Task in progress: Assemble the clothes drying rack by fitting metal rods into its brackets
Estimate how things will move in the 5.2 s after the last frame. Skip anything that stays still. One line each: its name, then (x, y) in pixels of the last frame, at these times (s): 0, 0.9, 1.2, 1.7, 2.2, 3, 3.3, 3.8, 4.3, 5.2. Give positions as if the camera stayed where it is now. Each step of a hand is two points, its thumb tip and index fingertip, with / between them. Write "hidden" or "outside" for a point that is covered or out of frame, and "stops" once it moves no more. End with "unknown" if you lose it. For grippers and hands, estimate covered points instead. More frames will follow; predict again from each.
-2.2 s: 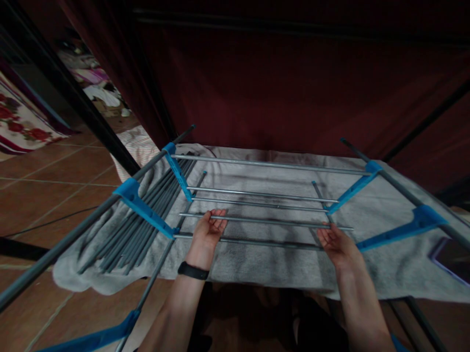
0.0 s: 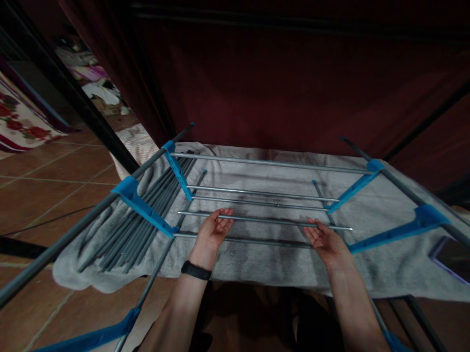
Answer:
gray metal rod: (265, 220) (253, 218) (253, 217) (260, 219) (267, 220) (267, 220) (265, 220) (270, 221) (261, 218) (265, 218)
left hand: (223, 214)/(221, 211) (223, 212)/(222, 210) (218, 211)/(217, 209) (227, 213)/(227, 210) (236, 217)/(236, 214) (246, 221)/(244, 217) (247, 219)/(244, 218) (241, 216)/(239, 215) (225, 213)/(227, 211) (210, 209)/(213, 210)
right hand: (315, 225)/(317, 221) (327, 229)/(329, 224) (332, 228)/(336, 224) (322, 226)/(325, 222) (304, 224)/(307, 221) (292, 223)/(294, 224) (290, 223)/(294, 225) (297, 223)/(297, 223) (310, 222)/(310, 220) (319, 222)/(320, 222)

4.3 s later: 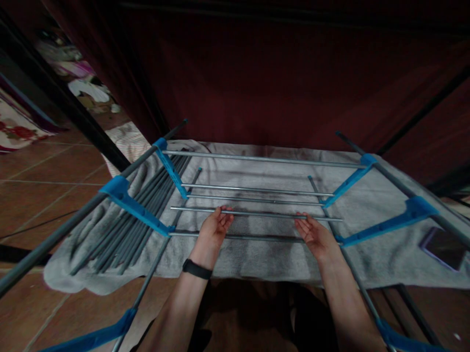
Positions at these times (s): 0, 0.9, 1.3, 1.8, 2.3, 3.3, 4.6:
left hand: (221, 210)/(223, 209) (205, 207)/(209, 208) (206, 206)/(209, 208) (204, 209)/(208, 208) (212, 209)/(213, 208) (217, 210)/(217, 208) (220, 211)/(219, 207)
right hand: (306, 217)/(306, 215) (314, 217)/(315, 217) stops

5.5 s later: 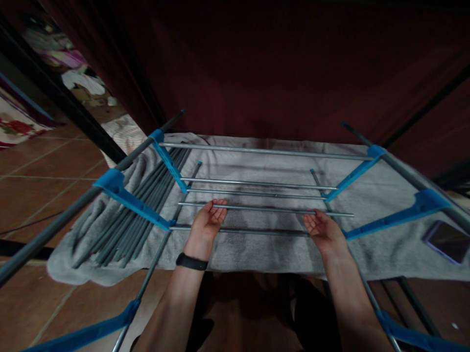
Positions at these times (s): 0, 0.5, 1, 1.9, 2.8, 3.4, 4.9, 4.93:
gray metal rod: (266, 209) (265, 209) (260, 208) (263, 203) (242, 194) (219, 189) (247, 162) (253, 163)
left hand: (214, 204)/(214, 202) (210, 205)/(211, 201) (199, 204)/(205, 199) (215, 188)/(214, 190) (237, 192)/(235, 188) (256, 201)/(255, 191) (230, 192)/(233, 189) (231, 194)/(232, 192)
right hand: (314, 213)/(316, 211) (318, 214)/(319, 210) (324, 216)/(324, 211) (328, 219)/(330, 214) (314, 214)/(315, 209) (288, 215)/(288, 210) (294, 212)/(293, 207) (295, 212)/(294, 207)

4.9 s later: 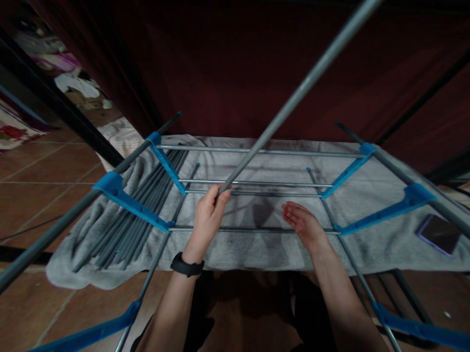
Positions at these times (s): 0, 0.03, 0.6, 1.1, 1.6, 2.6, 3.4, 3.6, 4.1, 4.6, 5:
gray metal rod: (244, 162) (250, 163) (254, 189) (251, 205) (256, 208) (260, 213) (261, 213) (261, 213) (258, 213) (253, 213) (251, 212)
left hand: (227, 192)/(231, 189) (228, 193)/(230, 192) (223, 203)/(219, 202) (224, 209)/(220, 208) (227, 211)/(229, 211) (243, 218)/(241, 216) (243, 219)/(242, 217) (245, 220)/(243, 218) (244, 218)/(239, 217) stops
right hand: (291, 210)/(290, 205) (291, 209)/(291, 204) (299, 206)/(299, 202) (302, 206)/(305, 202) (312, 207)/(314, 205) (316, 213)/(320, 210) (318, 214)/(323, 210) (319, 214)/(322, 210) (322, 213)/(320, 208) (318, 211)/(320, 209) (317, 211)/(319, 208)

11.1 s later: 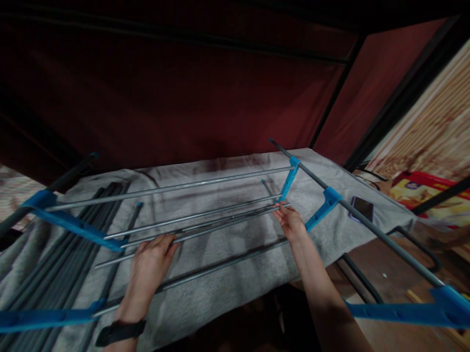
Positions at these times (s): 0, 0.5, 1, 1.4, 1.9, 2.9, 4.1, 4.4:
left hand: (175, 244)/(176, 241) (126, 252)/(120, 254) (114, 257)/(99, 260) unknown

